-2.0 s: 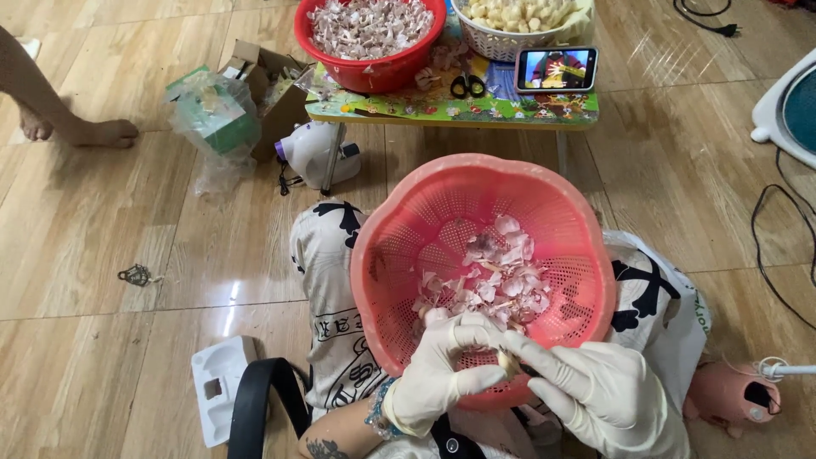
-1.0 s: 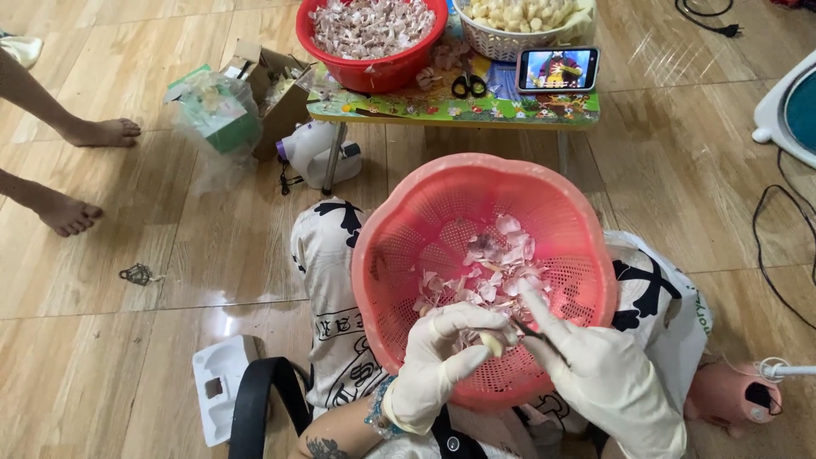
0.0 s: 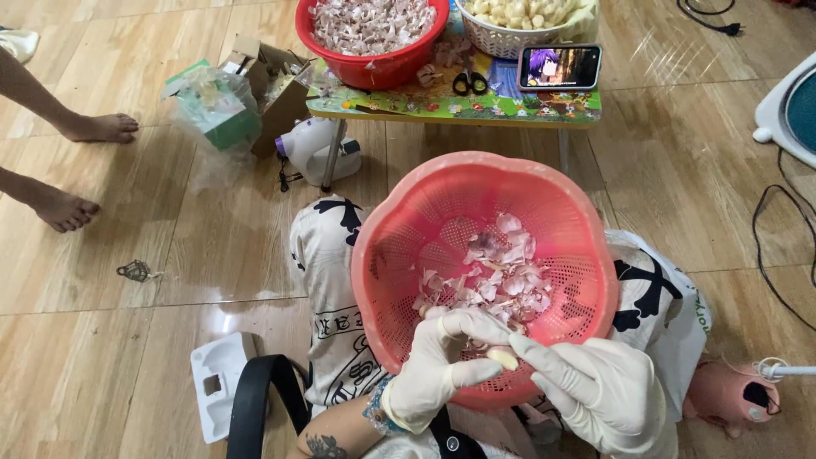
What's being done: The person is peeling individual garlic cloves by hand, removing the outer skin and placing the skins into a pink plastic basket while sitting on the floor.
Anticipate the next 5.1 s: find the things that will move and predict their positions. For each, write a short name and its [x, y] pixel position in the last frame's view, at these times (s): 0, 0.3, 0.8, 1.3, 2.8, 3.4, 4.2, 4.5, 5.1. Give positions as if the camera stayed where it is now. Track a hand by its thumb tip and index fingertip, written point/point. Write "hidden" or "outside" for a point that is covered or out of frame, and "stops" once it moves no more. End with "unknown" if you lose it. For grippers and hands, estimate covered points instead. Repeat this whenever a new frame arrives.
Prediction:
garlic clove: [504, 358] [503, 365] [496, 354] [496, 341] [501, 346] [507, 350] [499, 343] [501, 348] [509, 353]
left hand: [496, 373]/[499, 344] [494, 373]/[508, 353] [494, 370]/[502, 343] [501, 363]/[503, 308] [502, 371]/[502, 333] [501, 366]/[517, 333] [497, 365]/[501, 333] [500, 368]/[503, 338] [496, 371]/[515, 342]
right hand: [540, 375]/[526, 343] [561, 364]/[562, 340] [530, 383]/[515, 358] [532, 366]/[522, 341] [537, 372]/[526, 344] [550, 363]/[548, 340] [533, 384]/[532, 334] [534, 377]/[523, 342] [539, 369]/[534, 333]

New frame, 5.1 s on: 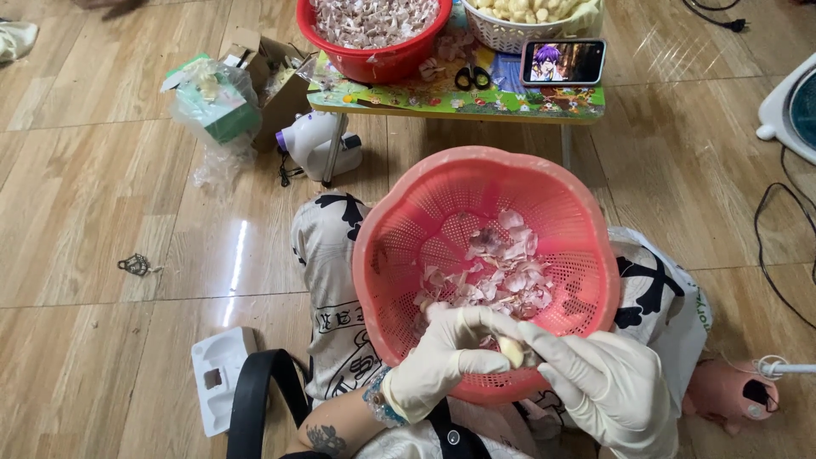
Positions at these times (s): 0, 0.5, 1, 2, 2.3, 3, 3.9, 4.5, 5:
garlic clove: [511, 351] [521, 391] [500, 334] [513, 365] [525, 423] [506, 350] [513, 372] [509, 360] [510, 359]
left hand: [498, 368]/[518, 339] [508, 407]/[531, 380] [499, 352]/[502, 319] [501, 380]/[517, 352] [508, 431]/[536, 414] [500, 368]/[507, 340] [498, 385]/[514, 367] [498, 368]/[519, 341] [504, 371]/[513, 350]
right hand: [542, 366]/[536, 330] [548, 329]/[543, 295] [537, 365]/[539, 318] [543, 359]/[540, 328] [538, 352]/[529, 319] [528, 376]/[520, 345] [541, 361]/[539, 337] [536, 378]/[523, 350] [535, 372]/[529, 348]

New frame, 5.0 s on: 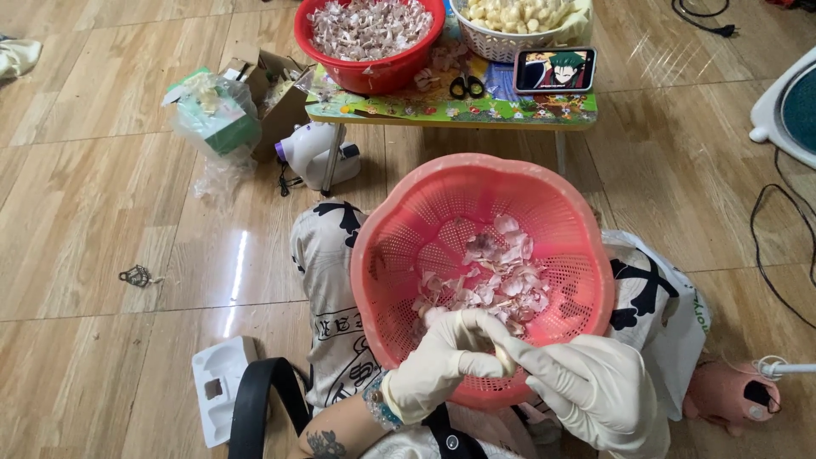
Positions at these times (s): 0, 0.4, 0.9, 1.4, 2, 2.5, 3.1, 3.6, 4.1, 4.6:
garlic clove: [505, 361] [515, 376] [514, 380] [505, 334] [505, 339] [507, 345] [507, 338] [498, 339] stops
small knife: hidden hidden hidden [536, 347] [532, 352] [526, 353] [526, 351] [526, 349] [520, 358] [521, 363]
left hand: [500, 373]/[508, 352] [498, 385]/[517, 365] [495, 388]/[519, 372] [506, 347]/[508, 323] [511, 358]/[499, 335] [515, 365]/[502, 338] [501, 354]/[494, 339] [500, 361]/[502, 328] [502, 364]/[497, 333] [502, 365]/[492, 339]
right hand: [531, 374]/[523, 350] [546, 365]/[542, 335] [559, 346]/[560, 309] [535, 355]/[540, 294] [538, 366]/[524, 321] [535, 362]/[520, 327] [549, 360]/[530, 321] [524, 361]/[525, 306] [520, 368]/[516, 324] [526, 372]/[507, 336]

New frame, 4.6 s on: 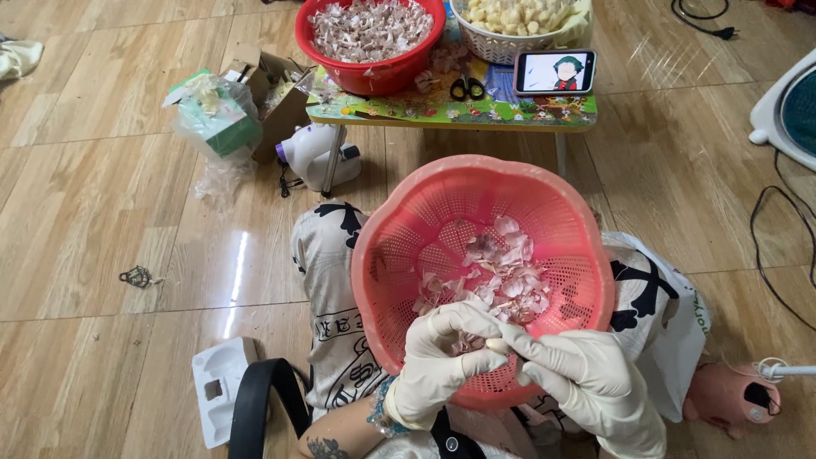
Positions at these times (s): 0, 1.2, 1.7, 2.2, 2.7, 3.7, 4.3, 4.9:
garlic clove: [497, 346] [504, 347] [504, 349] [505, 352] [507, 355] [514, 355] [500, 345] [486, 332]
left hand: [502, 365]/[492, 339] [505, 367]/[494, 345] [505, 368]/[492, 346] [505, 366]/[484, 346] [504, 369]/[490, 352] [511, 374]/[509, 349] [500, 363]/[503, 343] [486, 350]/[481, 323]
right hand: [526, 372]/[508, 336] [524, 384]/[509, 332] [521, 387]/[510, 330] [525, 390]/[508, 332] [543, 379]/[510, 341] [554, 361]/[537, 308] [549, 363]/[531, 305] [505, 365]/[491, 314]

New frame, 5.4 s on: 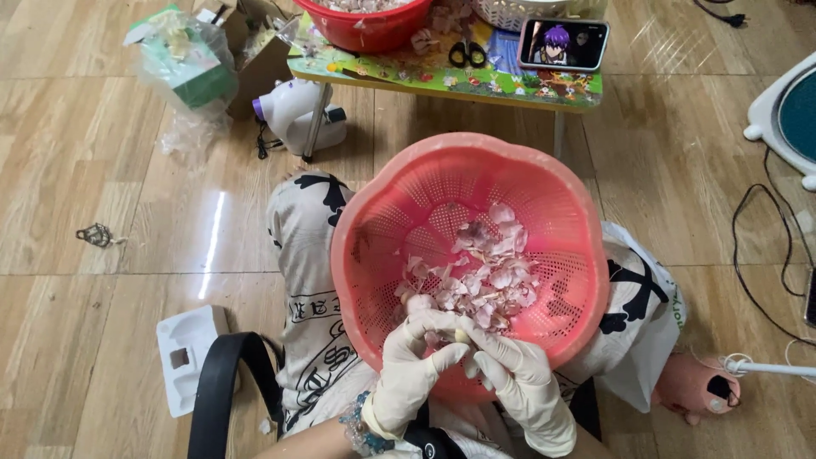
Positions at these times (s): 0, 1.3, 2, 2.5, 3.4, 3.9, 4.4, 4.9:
left hand: [464, 355]/[462, 328] [461, 356]/[464, 331] [463, 356]/[463, 332] [458, 353]/[461, 318] [461, 358]/[465, 327] [462, 355]/[467, 328] [446, 335]/[459, 313] [446, 330]/[459, 310]
right hand: [478, 359]/[466, 328] [497, 352]/[478, 330] [501, 350]/[481, 327] [507, 341]/[484, 327] [479, 380]/[475, 328] [482, 369]/[478, 331] [498, 347]/[511, 285] [486, 349]/[489, 291]

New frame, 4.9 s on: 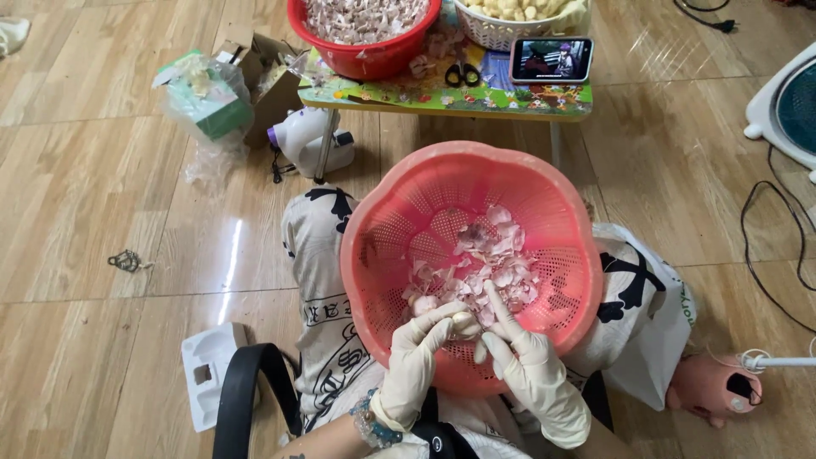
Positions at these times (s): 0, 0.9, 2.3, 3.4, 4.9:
left hand: [449, 324]/[462, 306] [462, 332]/[469, 313] [466, 341]/[468, 321] [466, 338]/[467, 321] [461, 334]/[468, 309]
right hand: [488, 341]/[488, 285] [476, 352]/[479, 300] [493, 339]/[483, 304] [491, 340]/[481, 309] [476, 350]/[472, 308]

